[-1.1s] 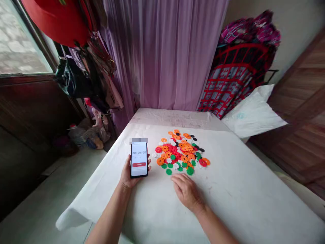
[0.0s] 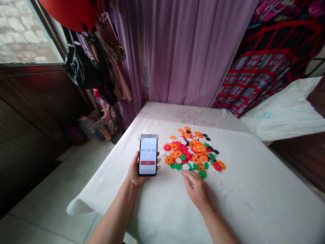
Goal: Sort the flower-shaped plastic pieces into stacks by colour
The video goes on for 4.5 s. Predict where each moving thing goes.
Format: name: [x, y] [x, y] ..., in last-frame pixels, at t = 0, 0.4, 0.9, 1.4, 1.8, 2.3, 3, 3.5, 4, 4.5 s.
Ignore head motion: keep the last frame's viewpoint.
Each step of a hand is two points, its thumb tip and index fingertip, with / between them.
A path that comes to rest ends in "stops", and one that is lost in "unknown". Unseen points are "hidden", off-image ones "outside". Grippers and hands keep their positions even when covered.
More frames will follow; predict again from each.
smartphone: [148, 156] [149, 156] [147, 157] [116, 160] [111, 163] [114, 165] [132, 165] [113, 158] [113, 162] [108, 166]
left hand: [139, 151]/[153, 149] [139, 152]/[154, 149] [139, 152]/[151, 148] [117, 157]/[119, 153] [105, 162]/[116, 154] [107, 162]/[120, 155] [123, 158]/[138, 156] [116, 155]/[118, 153] [121, 164]/[116, 158] [145, 164]/[139, 153]
right hand: [186, 176]/[180, 173] [186, 176]/[180, 173] [185, 176]/[179, 173] [185, 176]/[179, 173] [185, 176]/[179, 174] [175, 175]/[172, 166] [159, 156]/[164, 143] [190, 177]/[189, 165] [199, 175]/[198, 165] [199, 166]/[201, 156]

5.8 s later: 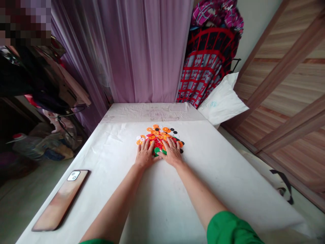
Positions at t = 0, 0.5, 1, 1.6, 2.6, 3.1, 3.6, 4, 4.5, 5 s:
pile of mixed-colour plastic flower pieces: [159, 141] [162, 144] [161, 135] [162, 140] [159, 137] [157, 136] [159, 137] [159, 138] [156, 137] [158, 134]
orange plastic flower piece: hidden hidden hidden hidden hidden hidden hidden [172, 143] [171, 144] [162, 151]
left hand: [161, 157]/[154, 142] [157, 160]/[143, 145] [159, 150]/[153, 138] [158, 159]/[151, 146] [141, 147]/[142, 141] [137, 143]/[138, 139] [138, 141]/[137, 139] [130, 141]/[129, 139] [154, 161]/[147, 141] [154, 150]/[148, 137]
right hand: [159, 151]/[163, 141] [166, 159]/[177, 146] [161, 155]/[166, 140] [169, 155]/[171, 148] [165, 153]/[162, 147] [168, 148]/[164, 145] [172, 147]/[168, 144] [169, 150]/[169, 147] [173, 148]/[171, 147] [164, 150]/[164, 154]

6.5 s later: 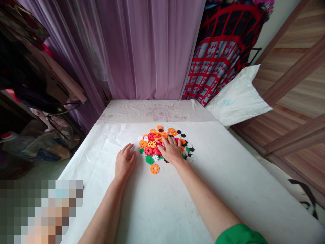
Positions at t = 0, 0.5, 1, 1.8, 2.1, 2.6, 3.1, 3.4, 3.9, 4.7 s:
orange plastic flower piece: hidden hidden hidden hidden hidden hidden [159, 146] [163, 145] [155, 170] [160, 171]
left hand: [133, 152]/[133, 145] [141, 154]/[139, 145] [154, 161]/[155, 149] [149, 152]/[151, 143] [142, 149]/[142, 143] [150, 163]/[146, 147] [153, 172]/[147, 148] [149, 164]/[146, 147] [147, 162]/[145, 147] [147, 160]/[143, 146]
right hand: [159, 145]/[162, 137] [160, 156]/[156, 149] [173, 150]/[173, 142] [159, 148]/[156, 139] [172, 145]/[169, 139] [163, 149]/[159, 147] [157, 148]/[159, 143] [162, 147]/[163, 143] [157, 174]/[156, 170] [161, 174]/[159, 170]

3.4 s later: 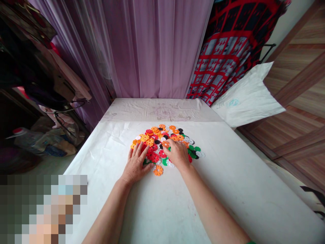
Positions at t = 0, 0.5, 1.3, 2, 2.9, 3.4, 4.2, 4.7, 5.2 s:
orange plastic flower piece: [166, 144] [158, 169] [162, 171] stops
orange plastic flower piece: hidden hidden hidden hidden hidden [173, 146] [175, 146] [175, 144] [164, 170]
left hand: [151, 164]/[149, 146] [149, 162]/[148, 146] [149, 160]/[146, 145] [148, 158]/[145, 144] [141, 151]/[140, 143] stops
right hand: [165, 147]/[166, 143] [160, 174]/[158, 169] [163, 173]/[162, 170] [164, 174]/[162, 170] [183, 150]/[182, 146] [177, 151]/[173, 148] [175, 148]/[178, 139] [175, 146]/[177, 141] [166, 173]/[164, 170]

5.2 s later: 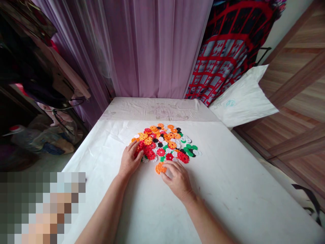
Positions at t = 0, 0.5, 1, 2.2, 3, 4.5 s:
orange plastic flower piece: [172, 145] [172, 145] [172, 145] [172, 145] [173, 145] [161, 159]
left hand: [142, 150]/[140, 142] [142, 150]/[140, 142] [143, 151]/[141, 142] [142, 150]/[141, 142] [142, 150]/[141, 142] [160, 161]/[157, 162]
right hand: [164, 170]/[162, 167] [163, 172]/[160, 168] [162, 172]/[159, 168] [166, 164]/[164, 163] [172, 147]/[173, 143] [166, 162]/[162, 156]

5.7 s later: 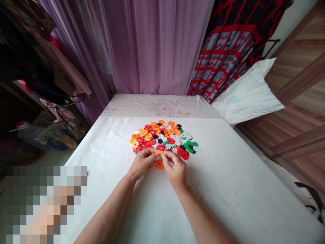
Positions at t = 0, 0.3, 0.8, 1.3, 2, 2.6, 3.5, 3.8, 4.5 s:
orange plastic flower piece: [160, 153] [159, 154] [159, 153] [159, 153] [160, 154] [159, 156] [160, 164] stops
left hand: [160, 154]/[158, 156] [160, 154]/[157, 156] [160, 154]/[157, 155] [160, 154]/[157, 156] [158, 153]/[157, 157] [159, 156]/[161, 156] [144, 150]/[146, 144] [145, 150]/[145, 144] [128, 144]/[130, 139]
right hand: [165, 156]/[162, 153] [164, 156]/[161, 153] [164, 155]/[162, 153] [163, 156]/[162, 155] [166, 154]/[162, 152] [162, 160]/[162, 158] [161, 167]/[160, 156] [161, 167]/[160, 157] [166, 161]/[164, 156]

